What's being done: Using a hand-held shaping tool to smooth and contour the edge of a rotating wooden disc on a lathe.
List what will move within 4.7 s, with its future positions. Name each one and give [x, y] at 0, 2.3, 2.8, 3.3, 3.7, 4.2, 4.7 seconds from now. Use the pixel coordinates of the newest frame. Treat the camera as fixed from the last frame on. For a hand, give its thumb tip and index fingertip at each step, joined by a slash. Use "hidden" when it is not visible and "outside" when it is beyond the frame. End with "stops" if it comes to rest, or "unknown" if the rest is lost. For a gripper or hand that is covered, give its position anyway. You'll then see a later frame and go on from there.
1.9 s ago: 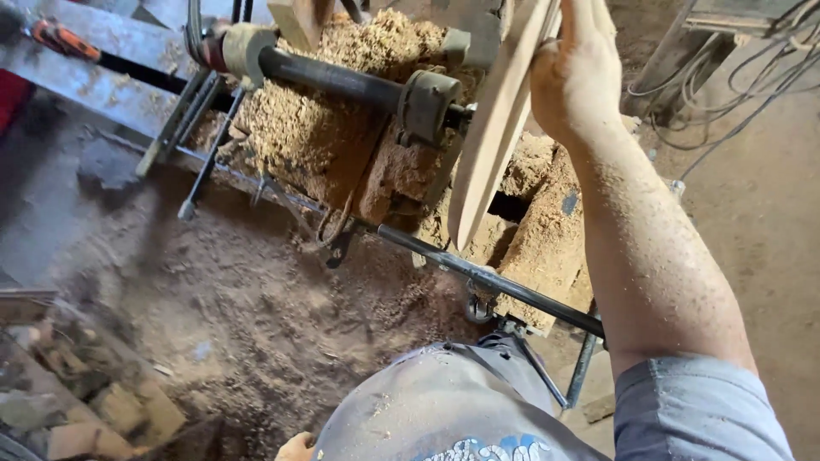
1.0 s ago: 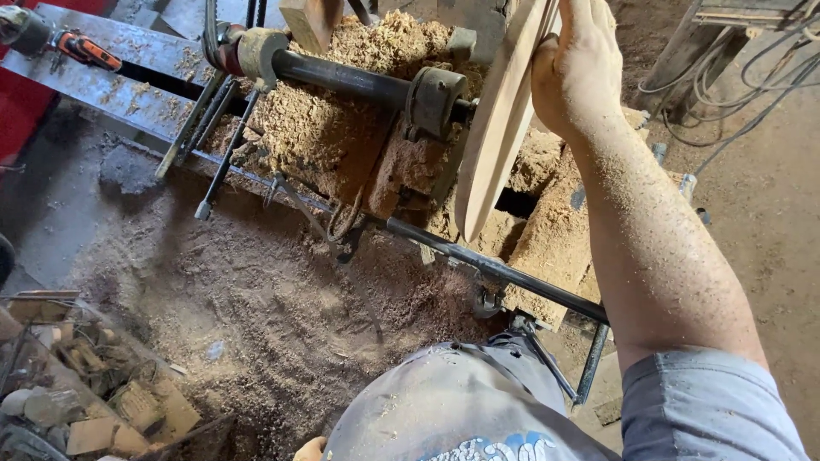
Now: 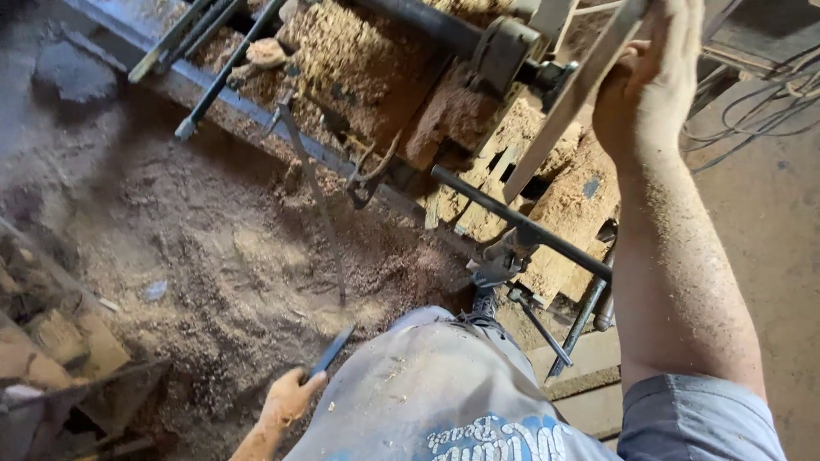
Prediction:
flat dark metal shaping tool: [325, 359] [487, 256] [489, 255] [473, 265] [442, 261] [449, 245] [452, 252]
left hand: [326, 373]/[308, 391] [489, 286]/[481, 293] [490, 285]/[479, 293] [467, 296]/[460, 303] [435, 295]/[434, 297] [445, 274]/[439, 276] [449, 284]/[445, 287]

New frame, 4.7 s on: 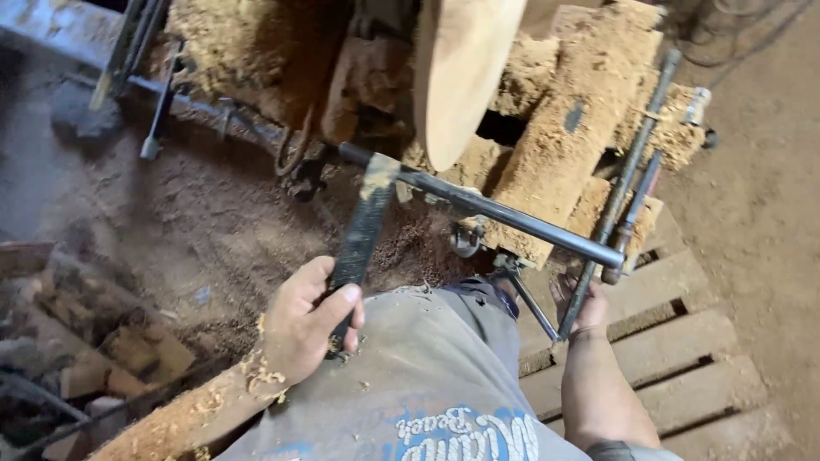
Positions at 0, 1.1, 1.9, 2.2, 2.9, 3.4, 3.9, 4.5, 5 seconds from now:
flat dark metal shaping tool: [357, 250] [366, 267] [366, 255] [373, 251] [375, 247] stops
left hand: [355, 290]/[357, 291] [362, 299]/[369, 303] [376, 290]/[382, 311] [377, 286]/[389, 293] [372, 284]/[383, 284] [372, 285]/[381, 274] [380, 289]/[388, 278] [385, 292]/[392, 279] [382, 290]/[391, 284]
right hand: [588, 280]/[579, 277] [672, 247]/[667, 236] [338, 249]/[340, 246] [340, 246]/[348, 244] [347, 240]/[357, 242] [349, 236]/[356, 240] [355, 237]/[356, 240] stops

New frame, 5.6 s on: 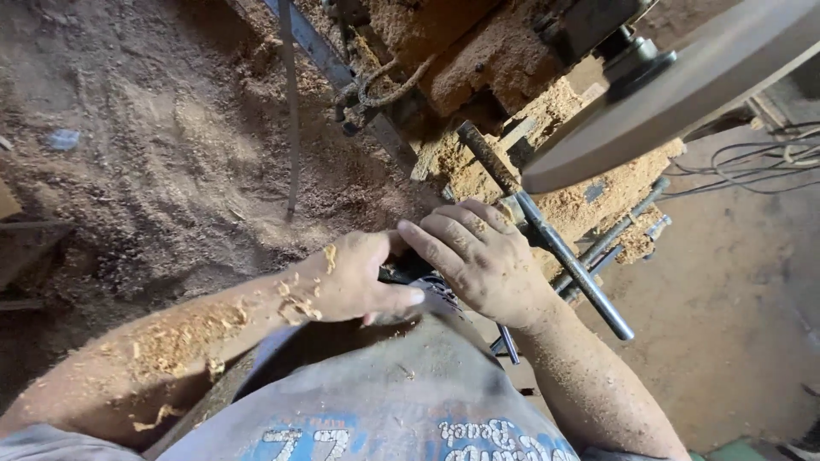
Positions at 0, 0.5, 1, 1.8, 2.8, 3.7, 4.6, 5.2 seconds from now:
flat dark metal shaping tool: [436, 247] [442, 203] [458, 194] [464, 186] [469, 180] [467, 179] [466, 186] [462, 178]
left hand: [416, 297]/[414, 267] [418, 226]/[404, 193] [423, 207]/[424, 183] [428, 202]/[438, 169] [433, 196]/[433, 168] [425, 193]/[423, 173] stops
right hand: [424, 252]/[397, 227] [431, 212]/[416, 169] [451, 199]/[438, 172] [458, 190]/[451, 170] [459, 181]/[451, 161] [464, 179]/[449, 156] [463, 185]/[446, 164] [458, 174]/[442, 149]

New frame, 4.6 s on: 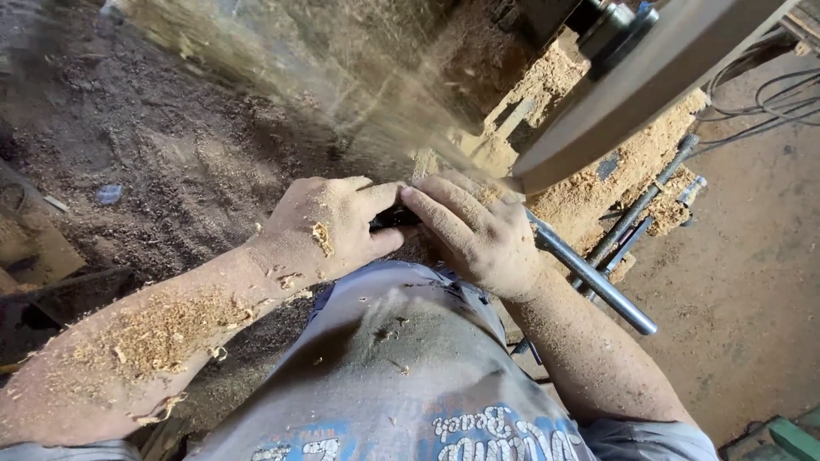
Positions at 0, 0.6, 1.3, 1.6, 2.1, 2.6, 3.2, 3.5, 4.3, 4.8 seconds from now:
flat dark metal shaping tool: [432, 207] [428, 199] [426, 192] [424, 188] [425, 187] [424, 181] [421, 176] stops
left hand: [391, 226]/[401, 196] [393, 221]/[398, 191] [397, 205]/[392, 186] [400, 200]/[391, 182] [393, 207]/[384, 186] [399, 202]/[372, 188] [394, 198]/[371, 185] [391, 196]/[373, 183] [389, 190]/[377, 182] [388, 192]/[382, 180]
right hand: [417, 214]/[396, 196] [412, 203]/[389, 182] [410, 195]/[394, 171] [411, 188]/[393, 166] [411, 190]/[396, 167] [415, 177]/[395, 154] [409, 170]/[387, 151] [409, 171]/[386, 147] stops

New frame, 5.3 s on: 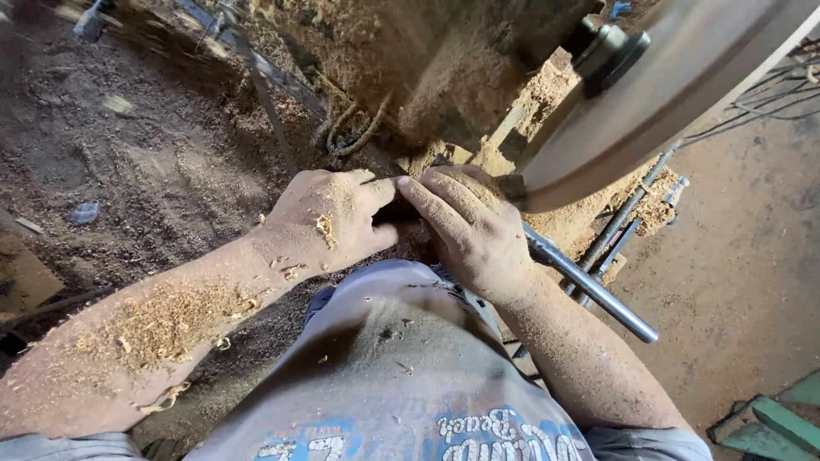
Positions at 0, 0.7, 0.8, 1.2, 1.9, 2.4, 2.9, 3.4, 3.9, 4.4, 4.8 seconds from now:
flat dark metal shaping tool: [430, 202] [432, 208] [431, 209] [431, 215] [433, 222] [433, 225] [433, 228] [434, 233] [434, 234] [430, 222] [431, 217]
left hand: [395, 217]/[384, 204] [398, 222]/[390, 208] [395, 223]/[387, 209] [399, 233]/[390, 209] [398, 239]/[388, 215] [404, 240]/[386, 222] [400, 247]/[382, 237] [400, 252]/[389, 229] [400, 255]/[387, 234] [402, 242]/[385, 224] [398, 231]/[386, 214]
right hand: [417, 203]/[400, 187] [418, 205]/[398, 192] [417, 207]/[397, 193] [416, 218]/[392, 198] [413, 228]/[391, 205] [411, 234]/[397, 213] [414, 239]/[394, 214] [415, 237]/[393, 223] [415, 235]/[395, 223] [420, 223]/[392, 204] [416, 219]/[395, 191]

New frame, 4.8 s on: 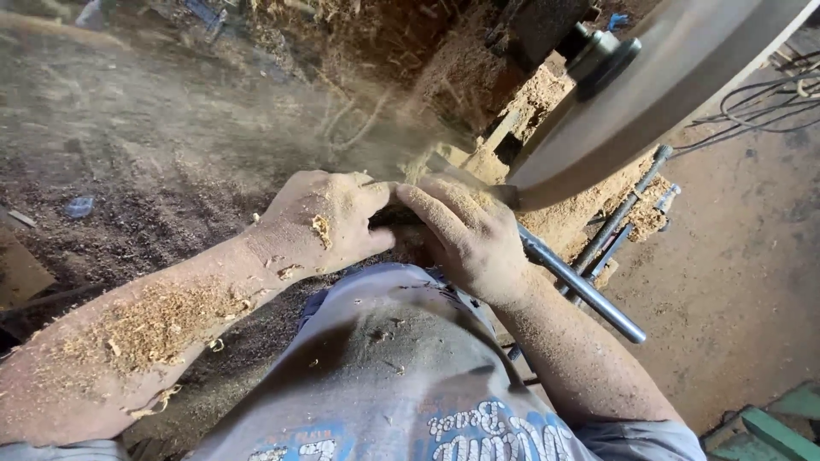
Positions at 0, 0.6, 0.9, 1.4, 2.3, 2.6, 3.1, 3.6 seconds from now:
flat dark metal shaping tool: [425, 211] [427, 217] [431, 224] [452, 275] [466, 285] [459, 281] [457, 300] [338, 310]
left hand: [393, 226]/[382, 209] [387, 231]/[383, 205] [395, 244]/[379, 223] [438, 324]/[427, 282] [453, 324]/[439, 308] [454, 325]/[435, 249] [441, 338]/[417, 330] [317, 330]/[325, 306]
right hand: [411, 211]/[390, 183] [409, 219]/[393, 198] [405, 231]/[391, 208] [430, 289]/[424, 252] [462, 284]/[444, 267] [460, 269]/[445, 265] [459, 308]/[434, 281] [453, 394]/[456, 386]

